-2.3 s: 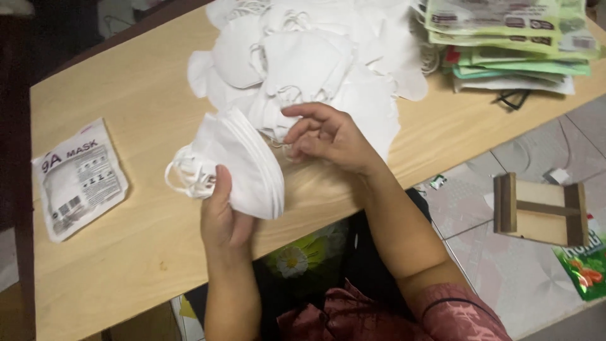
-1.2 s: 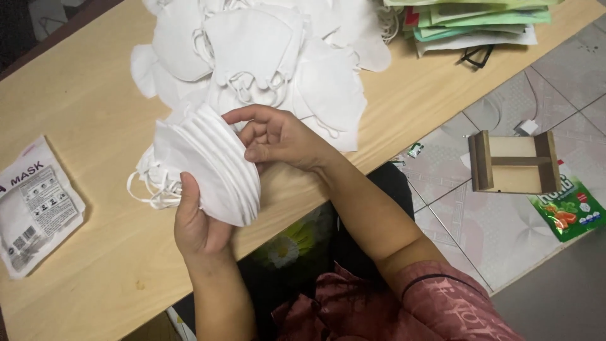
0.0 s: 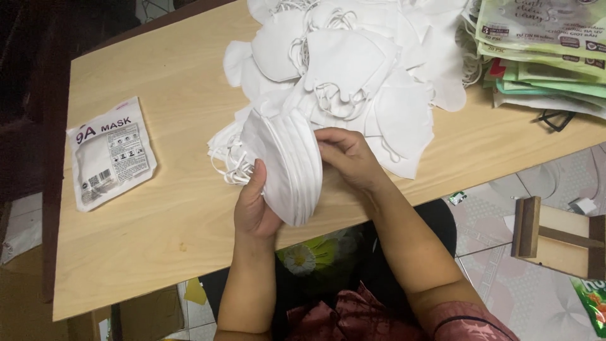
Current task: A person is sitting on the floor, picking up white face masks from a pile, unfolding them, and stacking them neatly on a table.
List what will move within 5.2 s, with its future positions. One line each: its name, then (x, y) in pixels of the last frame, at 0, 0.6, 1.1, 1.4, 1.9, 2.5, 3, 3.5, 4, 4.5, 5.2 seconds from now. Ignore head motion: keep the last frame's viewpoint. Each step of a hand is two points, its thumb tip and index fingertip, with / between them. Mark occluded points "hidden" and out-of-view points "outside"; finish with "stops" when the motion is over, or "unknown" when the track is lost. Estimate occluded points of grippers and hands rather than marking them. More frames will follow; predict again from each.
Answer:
left hand: (256, 165)/(278, 147) (258, 164)/(277, 146) (261, 161)/(281, 144) (261, 162)/(280, 145) (259, 163)/(279, 146) (265, 164)/(281, 148) (264, 164)/(280, 147) (263, 162)/(280, 146) (264, 163)/(279, 147) (265, 165)/(277, 147) (282, 176)/(269, 158)
right hand: (317, 146)/(306, 137) (318, 150)/(306, 139) (314, 152)/(307, 120) (310, 181)/(300, 143) (316, 170)/(304, 138) (320, 153)/(314, 140) (318, 157)/(309, 134) (310, 177)/(303, 139) (316, 159)/(305, 139) (313, 157)/(308, 120) (329, 158)/(324, 103)

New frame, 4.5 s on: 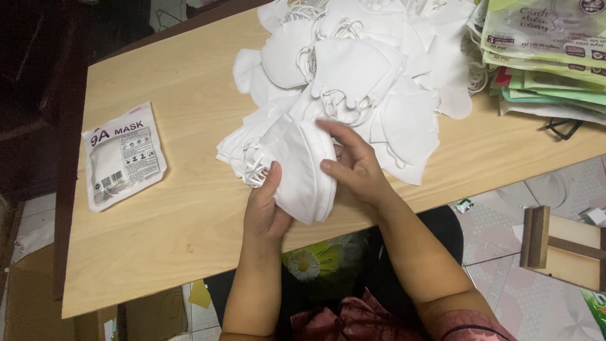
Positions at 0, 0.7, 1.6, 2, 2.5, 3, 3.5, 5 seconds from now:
stack of white face masks: (295, 169) (300, 174) (295, 186) (245, 200) (247, 209) (247, 210) (247, 213) (301, 196)
green mask pouch: (547, 28) (547, 28) (547, 28) (547, 28) (528, 31) (543, 17) (541, 17) (276, 189)
left hand: (273, 168)/(285, 150) (289, 180)/(277, 161) (284, 204)/(284, 182) (237, 209)/(223, 199) (239, 218)/(227, 207) (240, 220)/(226, 213) (240, 222)/(227, 214) (293, 235)/(247, 203)
right hand: (321, 161)/(317, 125) (337, 162)/(333, 108) (310, 192)/(301, 151) (529, 70)/(532, 38) (532, 65)/(536, 51) (543, 63)/(535, 41) (513, 66)/(520, 46) (314, 206)/(316, 197)

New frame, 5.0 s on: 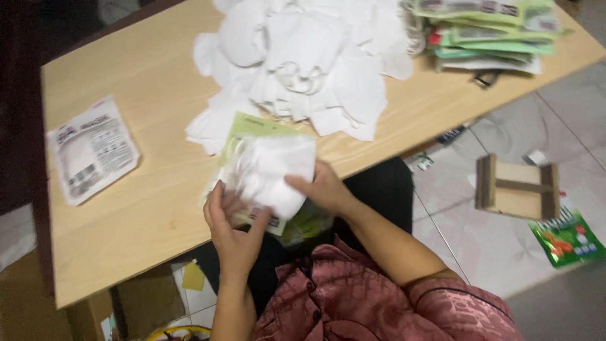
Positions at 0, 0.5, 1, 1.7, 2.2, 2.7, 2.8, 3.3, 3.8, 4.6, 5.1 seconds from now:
stack of white face masks: (275, 172) (320, 138) (327, 134) (318, 156) (274, 236) (283, 238) (285, 230) (263, 192) (271, 191) (250, 208) (258, 245)
green mask pouch: (248, 166) (252, 171) (219, 197) (215, 194) (219, 187) (230, 183) (227, 182) (207, 183) (221, 199) (261, 199) (267, 225)
left hand: (270, 208)/(221, 183) (240, 219)/(247, 209) (288, 206)/(249, 180) (254, 194)/(248, 181) (249, 203)/(253, 194) (224, 205)/(221, 186) (234, 210)/(230, 186) (234, 192)/(224, 181) (261, 188)/(256, 174) (238, 217)/(219, 198) (221, 220)/(219, 216)
right hand: (288, 179)/(289, 172) (329, 145)/(332, 136) (329, 143)/(333, 130) (326, 162)/(325, 142) (291, 226)/(273, 219) (298, 228)/(261, 209) (301, 218)/(274, 210) (284, 193)/(282, 179) (277, 197)/(280, 191) (282, 215)/(278, 197) (297, 180)/(296, 157)

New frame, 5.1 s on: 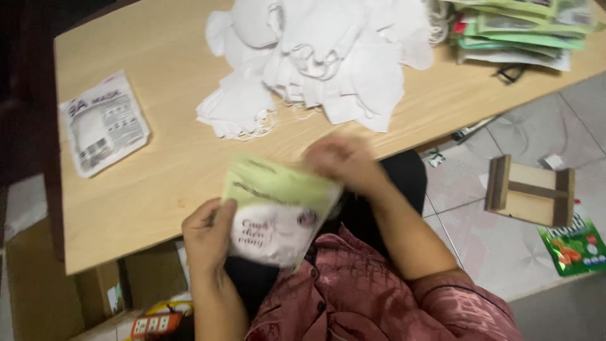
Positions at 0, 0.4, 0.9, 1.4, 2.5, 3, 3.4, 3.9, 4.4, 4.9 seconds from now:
stack of white face masks: (267, 232) (281, 215) (197, 113) (166, 89) (166, 89) hidden hidden hidden hidden hidden
green mask pouch: (276, 213) (283, 196) (203, 96) (173, 76) stops
small stack of white face masks: (235, 107) (235, 107) (235, 107) (235, 107) (276, 141) (292, 139) (281, 133) (275, 141) (250, 162) (252, 165)
left hand: (233, 204)/(232, 200) (222, 202)/(228, 201) (159, 208)/(137, 204) (164, 208)/(150, 201) (204, 152)/(192, 140) (281, 121)/(273, 109) (268, 121)/(260, 111) (252, 135)/(252, 128) (224, 151)/(197, 136) (225, 150)/(231, 143)
right hand: (312, 169)/(312, 145) (292, 197)/(290, 186) (192, 125)/(211, 107) (188, 85)/(192, 67) (278, 126)/(271, 105) (306, 123)/(296, 105) (302, 115)/(297, 101) (283, 125)/(281, 105) (297, 122)/(294, 103) (285, 99)/(287, 93)

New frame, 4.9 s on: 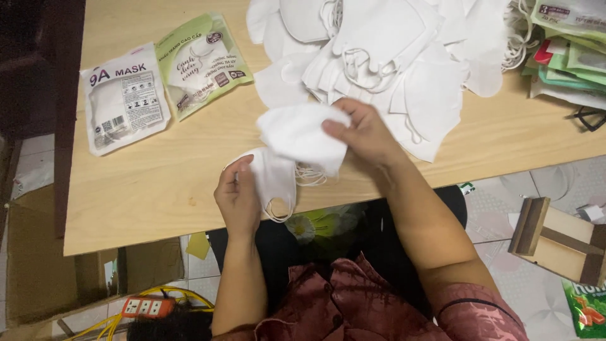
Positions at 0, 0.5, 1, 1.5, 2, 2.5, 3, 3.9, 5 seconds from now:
white face mask: (301, 135) (276, 170) (271, 170) (264, 167) hidden hidden hidden hidden hidden
white face mask: hidden (302, 125) (302, 132) (306, 108) (269, 171) (269, 173) hidden hidden hidden
white face mask: hidden hidden hidden hidden (301, 131) (308, 109) (268, 173) (269, 178) hidden
white face mask: hidden hidden hidden hidden hidden hidden (285, 131) (299, 136) (261, 172)
left hand: (245, 166)/(252, 158) (234, 169)/(256, 169) (247, 169)/(234, 152) (238, 168)/(241, 156) (246, 169)/(228, 151) (245, 170)/(245, 160) (249, 171)/(235, 153) (249, 176)/(252, 164) (237, 173)/(209, 154)
right hand: (319, 124)/(322, 117) (291, 161)/(291, 154) (325, 139)/(327, 118) (341, 102)/(343, 96) (318, 140)/(320, 114) (331, 112)/(333, 105) (299, 149)/(301, 132) (324, 139)/(324, 136) (308, 158)/(307, 135)

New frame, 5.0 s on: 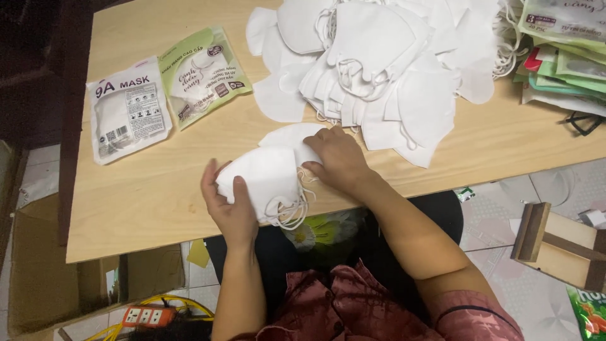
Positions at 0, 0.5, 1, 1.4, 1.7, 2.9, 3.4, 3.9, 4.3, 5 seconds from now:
small stack of white face masks: (262, 182) (261, 178) (294, 160) (322, 155) (317, 165) (309, 166) (313, 164) (319, 173) (319, 171) (318, 176)
white face mask: (292, 140) (307, 111) (294, 155) (322, 150) (318, 158) hidden hidden hidden hidden hidden
white face mask: (426, 106) (426, 106) (426, 106) (432, 104) (401, 138) (373, 168) (372, 170) (327, 168) (320, 164) (319, 168)
white face mask: hidden hidden hidden hidden hidden hidden hidden (393, 128) (383, 132) (386, 140)
left hand: (240, 179)/(212, 161) (230, 181)/(231, 169) (271, 163)/(252, 142) (298, 154)/(305, 139) (293, 158)/(299, 151) (287, 164)/(274, 150) (292, 168)/(295, 157) (277, 158)/(297, 156) (287, 166)/(287, 158) (289, 166)/(298, 159)
right hand: (309, 164)/(307, 142) (316, 134)/(316, 127) (357, 129)/(357, 117) (433, 128)/(432, 115) (413, 154)/(410, 146) (390, 186)/(401, 166) (394, 183)/(398, 173) (366, 164)/(362, 154) (372, 161)/(381, 133) (405, 154)/(402, 146)

